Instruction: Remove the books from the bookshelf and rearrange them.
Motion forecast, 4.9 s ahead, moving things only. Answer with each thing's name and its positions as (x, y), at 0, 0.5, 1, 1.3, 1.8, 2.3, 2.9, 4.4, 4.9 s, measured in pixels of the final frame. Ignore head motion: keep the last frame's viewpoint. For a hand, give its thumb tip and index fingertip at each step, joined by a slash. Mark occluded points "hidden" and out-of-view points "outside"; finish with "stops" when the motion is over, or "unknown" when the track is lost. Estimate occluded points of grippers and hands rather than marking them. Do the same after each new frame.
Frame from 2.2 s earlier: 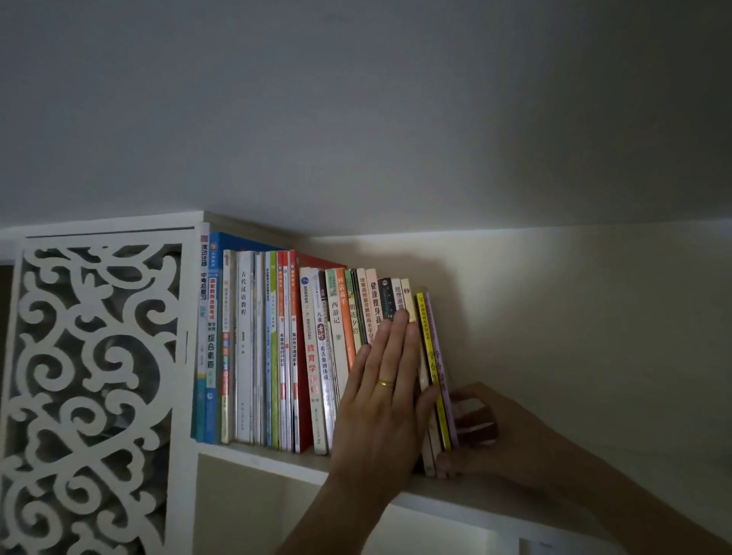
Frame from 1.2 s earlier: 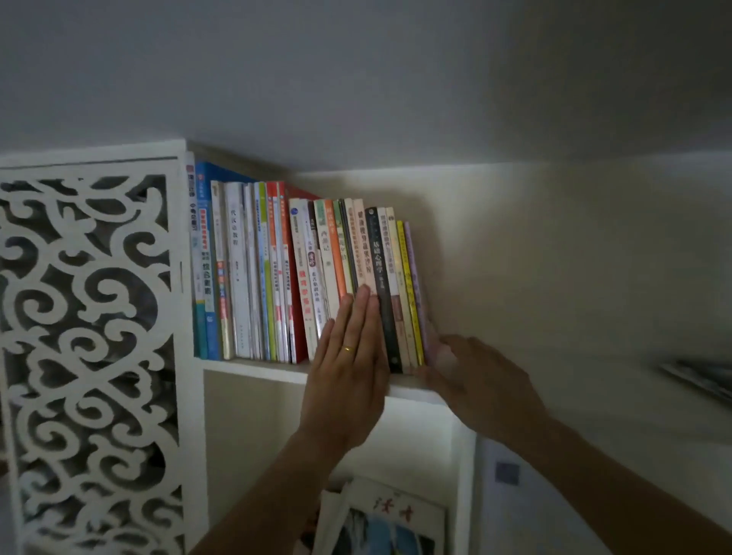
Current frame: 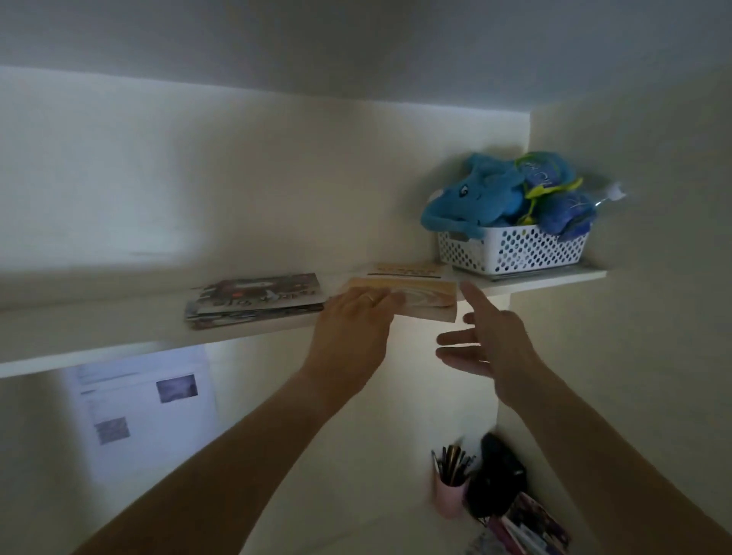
orange and white textbook: (403, 291) (381, 224) outside outside outside outside hidden outside outside
left hand: (383, 326)/(395, 297) (331, 230)/(295, 207) outside outside outside outside unknown
right hand: (460, 284)/(458, 319) (428, 245)/(414, 240) outside outside outside outside outside outside outside

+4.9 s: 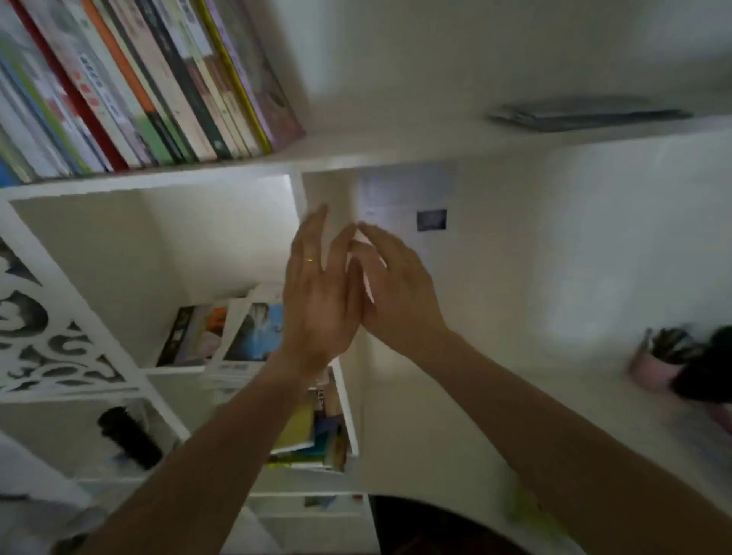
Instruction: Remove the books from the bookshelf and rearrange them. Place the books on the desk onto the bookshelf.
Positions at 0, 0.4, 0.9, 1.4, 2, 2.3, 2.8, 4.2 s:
stack of Reader magazines with bird cover: (252, 334) (252, 334) (252, 334) (252, 334) (268, 330) (254, 360) (266, 389) (462, 434)
left hand: (357, 259)/(345, 225) (518, 448)/(507, 435) (602, 464)/(587, 448) (425, 416)/(413, 415) (206, 352)/(216, 369) (210, 375)/(220, 381) (237, 432)/(214, 387) (442, 455)/(439, 439)
right hand: (364, 271)/(357, 242) (574, 476)/(573, 458) (692, 491)/(694, 472) (485, 406)/(479, 380) (295, 354)/(305, 368) (288, 391)/(288, 381) (298, 406)/(299, 357) (482, 451)/(475, 438)

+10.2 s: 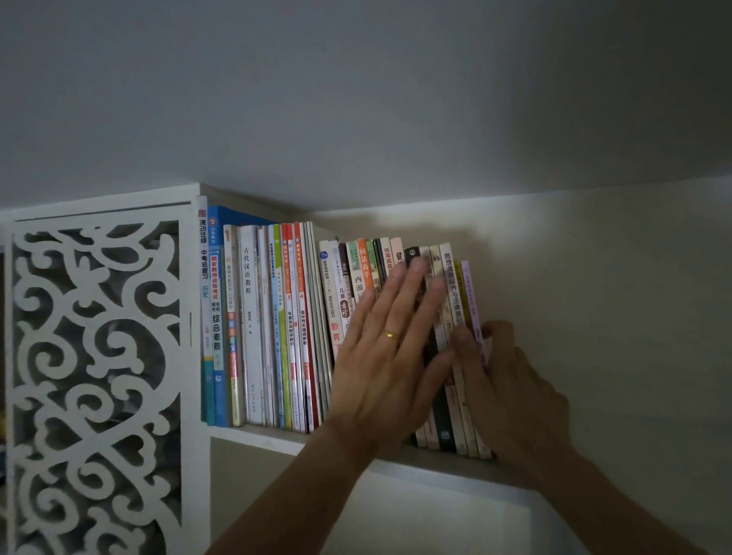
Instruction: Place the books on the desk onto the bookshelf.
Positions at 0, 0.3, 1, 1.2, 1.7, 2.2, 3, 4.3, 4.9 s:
white deer book and blue idiom book: hidden hidden outside outside outside outside outside outside (600, 329)
left hand: (445, 345)/(428, 283) (442, 341)/(440, 285) outside/(376, 485) outside outside outside outside outside (564, 374)/(537, 370)
right hand: (463, 336)/(473, 337) (459, 340)/(477, 339) outside/(447, 493) outside outside outside outside outside (598, 335)/(608, 306)

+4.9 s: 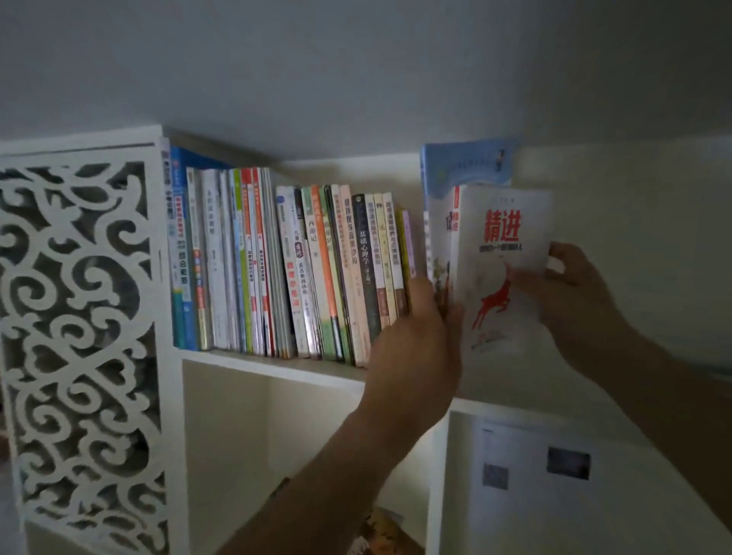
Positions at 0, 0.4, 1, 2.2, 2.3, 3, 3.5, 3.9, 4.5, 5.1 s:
white deer book and blue idiom book: (486, 263) (460, 281) (428, 279) (415, 337) stops
animal book with lion cover: (383, 532) (383, 532) (383, 532) (383, 532) (383, 532) (308, 466) (316, 480) (319, 487) (316, 523) outside
bunch of thin illustrated storybooks: (244, 540) (244, 540) (244, 540) (244, 540) (244, 540) (244, 540) (305, 543) (310, 549) outside outside
left hand: (461, 301)/(442, 299) (432, 303)/(412, 263) (434, 316)/(405, 268) (312, 497)/(298, 446) (285, 537)/(272, 490) outside/(233, 538) (301, 542)/(253, 531) (284, 548)/(260, 553) outside outside
right hand: (507, 276)/(524, 254) (460, 288)/(464, 277) (433, 298)/(431, 288) (384, 479)/(380, 442) (342, 540)/(341, 505) (359, 498)/(363, 500) (354, 507)/(360, 526) (347, 548)/(348, 511) outside/(343, 543) outside

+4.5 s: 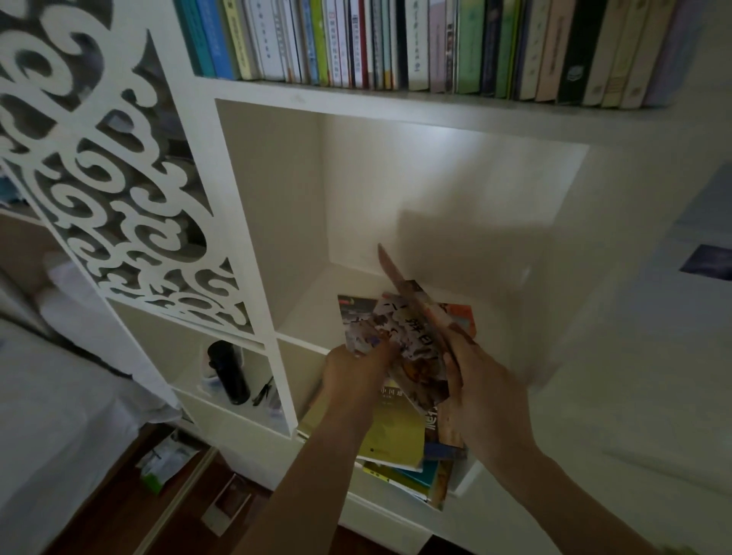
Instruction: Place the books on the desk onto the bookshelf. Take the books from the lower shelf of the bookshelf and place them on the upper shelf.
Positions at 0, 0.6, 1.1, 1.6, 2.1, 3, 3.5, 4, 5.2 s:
animal book with lion cover: (421, 309) (414, 346) (433, 363) (433, 363) (433, 363) (433, 363) (433, 363) (433, 363) hidden
bunch of thin illustrated storybooks: (400, 341) (225, 408) (384, 286) (411, 285) (419, 295) hidden hidden hidden outside
left hand: (395, 341)/(385, 345) (188, 430)/(174, 400) (339, 331)/(341, 316) (384, 316)/(373, 287) (383, 309)/(371, 273) unknown
right hand: (445, 357)/(440, 326) (354, 408)/(397, 362) (428, 315)/(443, 296) (454, 302)/(480, 288) (449, 301)/(460, 279) unknown

